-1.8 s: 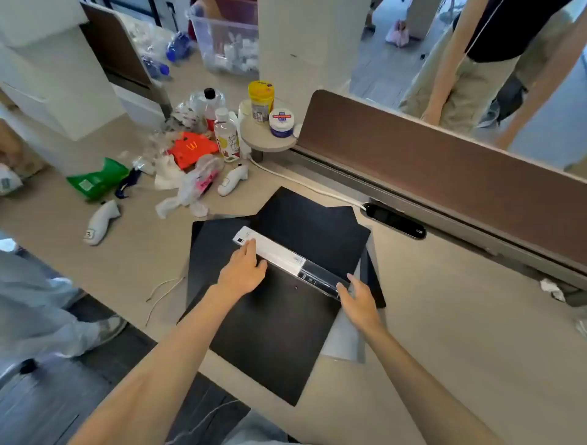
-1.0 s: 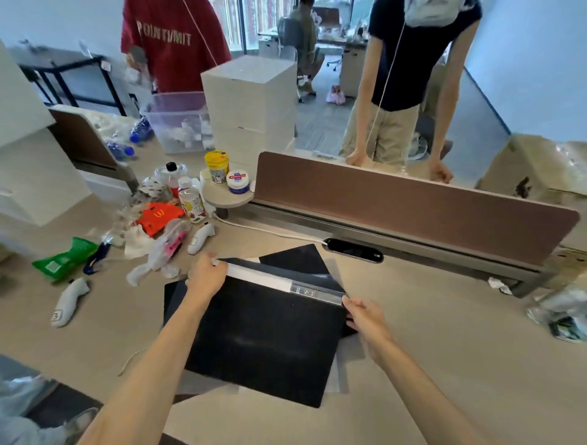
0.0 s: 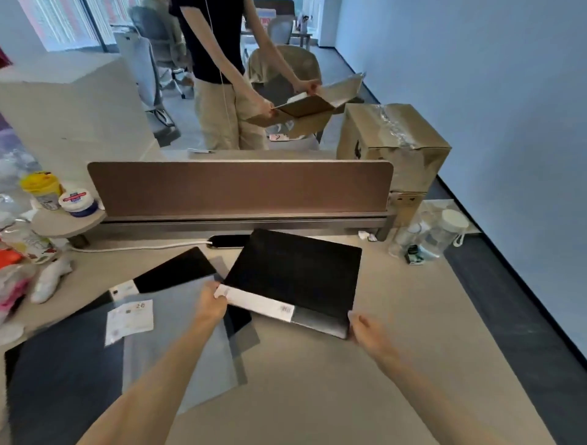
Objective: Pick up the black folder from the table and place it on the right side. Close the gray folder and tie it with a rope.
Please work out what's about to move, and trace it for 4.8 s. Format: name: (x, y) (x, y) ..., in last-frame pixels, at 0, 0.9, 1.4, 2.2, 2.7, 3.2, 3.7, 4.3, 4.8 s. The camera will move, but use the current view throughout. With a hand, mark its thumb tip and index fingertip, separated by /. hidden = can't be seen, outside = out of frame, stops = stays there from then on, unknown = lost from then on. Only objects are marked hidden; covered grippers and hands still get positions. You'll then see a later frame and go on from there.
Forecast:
black folder with white spine label: (295, 280) (296, 311) (313, 281) (380, 352) (368, 327) stops
translucent gray folder with string tie: (128, 362) (128, 362) (128, 362) (128, 362) (128, 362) (116, 362) (114, 360) (156, 299) (182, 292)
left hand: (222, 297)/(223, 291) (282, 332)/(273, 332) (270, 279)/(270, 274) (322, 339)/(326, 328) (215, 366)/(216, 352) (155, 355)/(152, 342) (147, 361)/(150, 345) (112, 297)/(83, 283) (126, 286)/(119, 284)
right hand: (351, 313)/(349, 335) (338, 346)/(337, 333) (353, 287)/(354, 282) (380, 340)/(380, 315) (264, 354)/(262, 338) (215, 337)/(230, 317) (213, 325)/(216, 325) (219, 278)/(211, 273) (225, 271)/(234, 252)

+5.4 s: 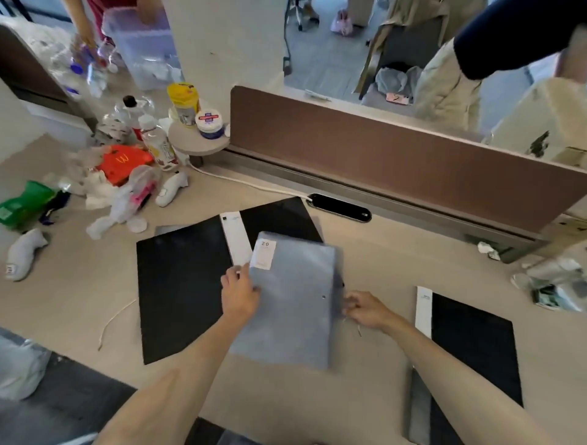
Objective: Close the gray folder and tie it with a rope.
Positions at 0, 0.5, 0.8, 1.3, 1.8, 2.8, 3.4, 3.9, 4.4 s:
translucent gray folder with string tie: (289, 301) (284, 308) (289, 329) (293, 349) (291, 349) (286, 348) stops
left hand: (255, 289)/(249, 268) (301, 337)/(311, 308) (300, 363)/(302, 341) (313, 382)/(318, 358) (300, 396)/(310, 350) (301, 377)/(316, 352) (299, 379)/(310, 358) (306, 383)/(310, 359) (300, 371)/(311, 347)
right hand: (345, 314)/(343, 310) (357, 333)/(357, 334) (353, 336)/(355, 341) (355, 371)/(353, 358) (366, 355)/(357, 355) (309, 342)/(316, 347) (304, 335)/(313, 344) (336, 338)/(339, 340) (342, 380)/(329, 366)

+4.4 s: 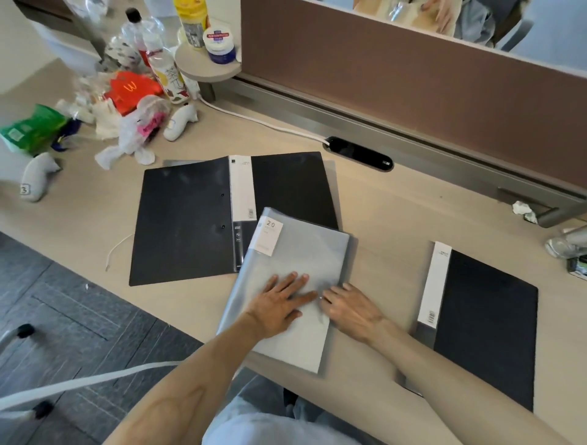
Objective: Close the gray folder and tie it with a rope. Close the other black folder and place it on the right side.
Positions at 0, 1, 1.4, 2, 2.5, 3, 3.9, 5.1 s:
translucent gray folder with string tie: (287, 287) (290, 286) (291, 285) (292, 289) (293, 293) (345, 263) (490, 352) (476, 307)
left hand: (300, 311)/(314, 291) (291, 304)/(300, 293) (293, 300)/(301, 291) (291, 299)/(303, 276) (258, 271)/(245, 249) (331, 223)/(335, 217) (438, 314)/(419, 281) (248, 245)/(235, 212)
right hand: (341, 324)/(330, 310) (345, 304)/(340, 301) (344, 303)/(333, 298) (355, 289)/(344, 280) (339, 286)/(345, 272) (406, 269)/(415, 273) (516, 342)/(515, 344) (294, 218)/(328, 210)

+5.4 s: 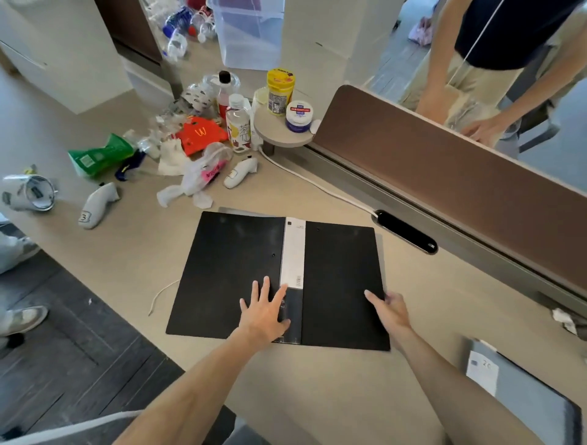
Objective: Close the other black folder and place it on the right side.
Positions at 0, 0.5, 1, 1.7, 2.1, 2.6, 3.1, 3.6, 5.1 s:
black folder with white spine label: (576, 420) (576, 420) (576, 420) (576, 420) (576, 420) outside outside (478, 379) outside
translucent gray folder with string tie: (523, 399) (523, 399) (523, 399) (523, 399) (523, 399) outside outside (419, 374) outside
black folder with white spine label: (283, 280) (288, 280) (362, 281) (388, 353) (390, 353) (390, 353) (390, 353) (390, 353) (483, 402)
left hand: (289, 316)/(283, 281) (277, 295)/(255, 272) (358, 293)/(335, 260) (369, 321)/(376, 307) (432, 391)/(437, 377) (506, 444)/(487, 414) outside/(518, 414) (414, 354)/(389, 311) (529, 435)/(524, 426)
right hand: (363, 289)/(375, 297) (378, 296)/(376, 279) (429, 296)/(437, 267) (433, 371)/(447, 356) (498, 444)/(505, 434) outside outside (454, 375)/(461, 367) outside

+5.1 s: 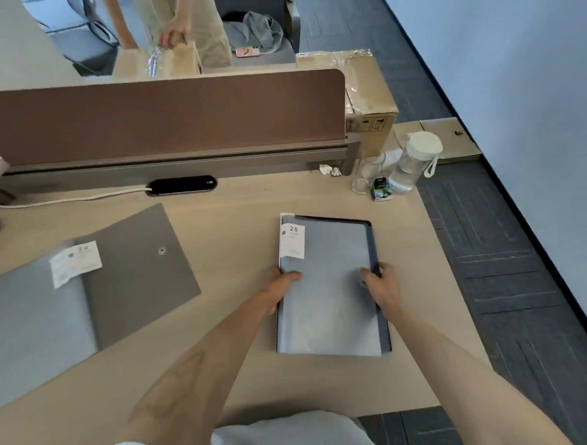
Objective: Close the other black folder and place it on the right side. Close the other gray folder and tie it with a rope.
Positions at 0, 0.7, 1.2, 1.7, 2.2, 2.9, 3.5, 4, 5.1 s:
black folder with white spine label: (376, 266) (237, 262) stops
translucent gray folder with string tie: (330, 286) (324, 261) stops
black folder with white spine label: (280, 275) (259, 258) stops
translucent gray folder with string tie: (83, 298) (83, 298) (97, 298) (99, 299) (97, 303) (82, 293) (94, 228) (88, 256) (96, 322)
left hand: (302, 275)/(298, 272) (205, 288)/(207, 278) (80, 328)/(82, 308) (80, 338)/(81, 314) (103, 364)/(94, 309) (51, 340)/(43, 307) (37, 326)/outside (33, 334)/(45, 324) (86, 351)/(98, 322)
right hand: (361, 269)/(372, 267) (254, 264)/(256, 257) (170, 283)/(182, 278) (160, 281)/(163, 292) (179, 284)/(178, 289) (162, 284)/(165, 282) (148, 244)/(134, 230) (134, 269)/(134, 245) (152, 317)/(149, 307)

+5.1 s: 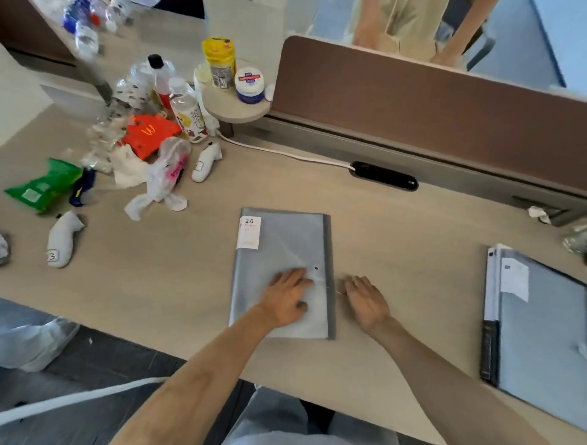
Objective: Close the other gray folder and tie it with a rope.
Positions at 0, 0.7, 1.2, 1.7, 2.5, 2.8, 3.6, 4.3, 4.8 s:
translucent gray folder with string tie: (283, 273) (301, 295) (295, 293) stops
left hand: (302, 303)/(310, 279) (317, 327)/(336, 298) (313, 336)/(320, 310) (315, 328)/(320, 306) (318, 318)/(321, 294) (316, 317)/(319, 296) (308, 324)/(315, 311) (305, 343)/(316, 310) (308, 330)/(319, 300)
right hand: (358, 295)/(349, 283) (379, 304)/(380, 310) (329, 291)/(333, 294) (319, 281)/(319, 285) (348, 293)/(347, 293) (344, 300)/(340, 299) (327, 282)/(328, 280) (339, 293)/(340, 293) (341, 299)/(338, 297)

